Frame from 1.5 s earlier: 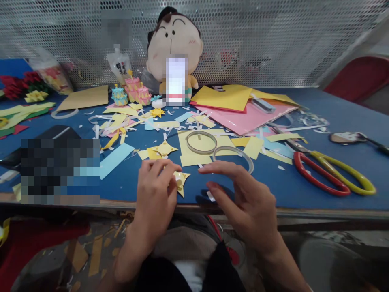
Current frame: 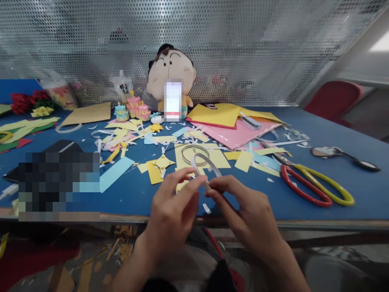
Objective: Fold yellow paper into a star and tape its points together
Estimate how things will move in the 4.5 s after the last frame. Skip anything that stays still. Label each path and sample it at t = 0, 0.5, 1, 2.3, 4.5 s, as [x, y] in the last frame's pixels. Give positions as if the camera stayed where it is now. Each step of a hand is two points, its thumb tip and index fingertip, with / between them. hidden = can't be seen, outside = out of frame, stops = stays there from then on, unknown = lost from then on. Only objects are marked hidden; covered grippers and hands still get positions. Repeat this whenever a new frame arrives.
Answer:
thin white tape roll: [206, 170] [211, 177] [203, 187] [205, 179] [231, 173]
left hand: [193, 190]/[207, 177] [199, 198]/[219, 198] [195, 199]/[205, 202] [193, 192]/[198, 203] [179, 211]/[195, 172]
right hand: [212, 188]/[207, 190] [226, 202]/[218, 198] [215, 205]/[220, 204] [212, 204]/[200, 210] [199, 184]/[190, 179]

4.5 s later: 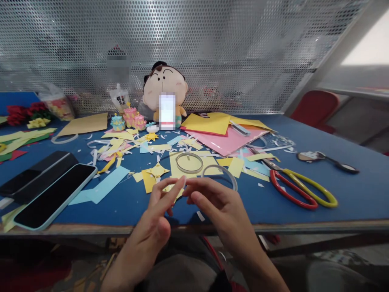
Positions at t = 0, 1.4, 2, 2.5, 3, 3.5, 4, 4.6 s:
thin white tape roll: [219, 181] [234, 200] stops
left hand: [171, 218]/[187, 180] [179, 190]/[170, 170] [180, 190]/[167, 174] [179, 195]/[169, 176] [180, 196]/[169, 176] [179, 198]/[167, 177] [177, 198]/[167, 178] [172, 192]/[159, 172]
right hand: [191, 192]/[183, 187] [190, 187]/[194, 173] [197, 194]/[203, 185] [186, 197]/[186, 188] [184, 201]/[181, 193] [189, 194]/[193, 189] [201, 186]/[212, 179] [211, 178]/[208, 173]

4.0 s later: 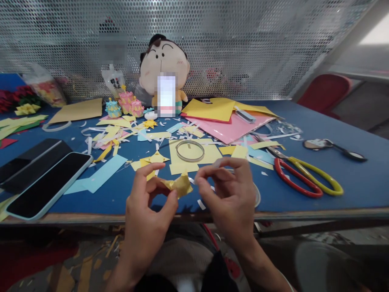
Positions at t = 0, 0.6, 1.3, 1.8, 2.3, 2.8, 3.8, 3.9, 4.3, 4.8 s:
yellow folded paper star: [179, 185] [173, 182] [171, 182] [177, 188] [178, 190] [177, 187] [184, 200] [183, 202] [182, 183] [179, 181]
left hand: [175, 188]/[164, 166] [170, 181]/[155, 160] [171, 182]/[154, 160] [181, 187]/[167, 165] [183, 190]/[171, 168] [182, 190]/[173, 166] [187, 202]/[182, 172] [186, 200]/[180, 169] [187, 194]/[171, 165] [177, 182]/[158, 163]
right hand: [201, 174]/[215, 167] [212, 166]/[209, 161] [203, 166]/[201, 170] [193, 193]/[178, 198] [189, 195]/[178, 197] [190, 187]/[189, 192] [186, 195]/[185, 169] [187, 197]/[186, 169] [190, 180]/[202, 166] [195, 185]/[215, 171]

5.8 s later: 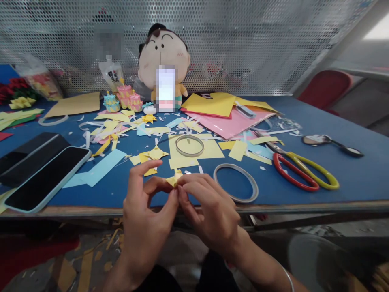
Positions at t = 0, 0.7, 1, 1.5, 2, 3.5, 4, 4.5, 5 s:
yellow folded paper star: [176, 179] [175, 182] [175, 182] [175, 181] [170, 174] [160, 192] [139, 172] [140, 171] [137, 170]
left hand: [176, 188]/[161, 163] [178, 188]/[161, 165] [176, 189]/[162, 165] [177, 186]/[162, 164] [167, 175]/[149, 155] [157, 190]/[151, 173] [135, 171]/[120, 158] stops
right hand: [181, 190]/[173, 192] [188, 187]/[191, 183] [184, 186]/[188, 180] [186, 186]/[187, 189] [217, 164]/[208, 159] [171, 188]/[174, 170] [159, 148]/[161, 136] [154, 154]/[152, 142] [155, 147]/[153, 134]

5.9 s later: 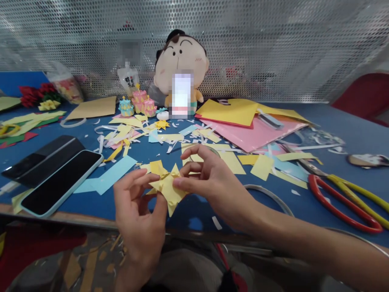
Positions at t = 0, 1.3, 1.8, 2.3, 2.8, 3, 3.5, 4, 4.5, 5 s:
yellow folded paper star: [167, 191] [170, 191] [174, 190] [178, 188] [179, 183] [176, 183] [177, 179] [178, 178] [180, 175] [181, 173]
yellow folded paper star: [171, 186] [175, 186] [178, 186] [182, 184] [184, 178] [181, 178] [180, 175] [182, 173] [184, 171] [185, 168]
left hand: [160, 187]/[143, 173] [164, 189]/[151, 173] [169, 190]/[158, 171] [173, 191]/[162, 171] [179, 193]/[166, 172] [173, 189]/[162, 172] [172, 189]/[157, 174] [175, 187]/[154, 175] [176, 190]/[157, 174] [180, 200]/[163, 178]
right hand: [169, 182]/[183, 160] [167, 184]/[185, 161] [169, 184]/[183, 161] [171, 182]/[184, 160] [175, 175]/[187, 156] [174, 177]/[187, 157] [173, 181]/[188, 159] [174, 180]/[188, 160] [176, 176]/[189, 157] [180, 174]/[191, 156]

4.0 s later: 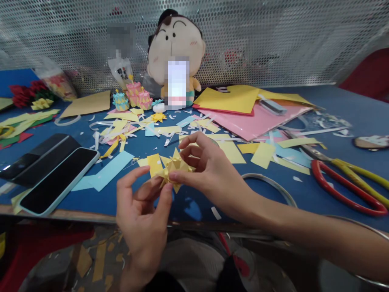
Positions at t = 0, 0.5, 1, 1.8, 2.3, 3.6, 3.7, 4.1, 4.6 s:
yellow folded paper star: [173, 171] [175, 168] [175, 166] [162, 176] [162, 175] [164, 176] [165, 176] stops
yellow folded paper star: [176, 166] [177, 164] [178, 161] [165, 170] [165, 170] [167, 171] stops
left hand: [170, 181]/[147, 170] [171, 184]/[150, 169] [175, 193]/[156, 172] [166, 175]/[161, 168] [168, 175]/[168, 173] [169, 174]/[169, 178] [168, 173]/[168, 174] [167, 174]/[169, 180] [170, 173]/[154, 170]
right hand: [168, 174]/[182, 153] [170, 170]/[183, 149] [174, 167]/[184, 148] [182, 174]/[183, 163] [178, 175]/[178, 170] [182, 173]/[178, 171] [183, 174]/[178, 170] [182, 173]/[179, 168] [178, 171]/[180, 155]

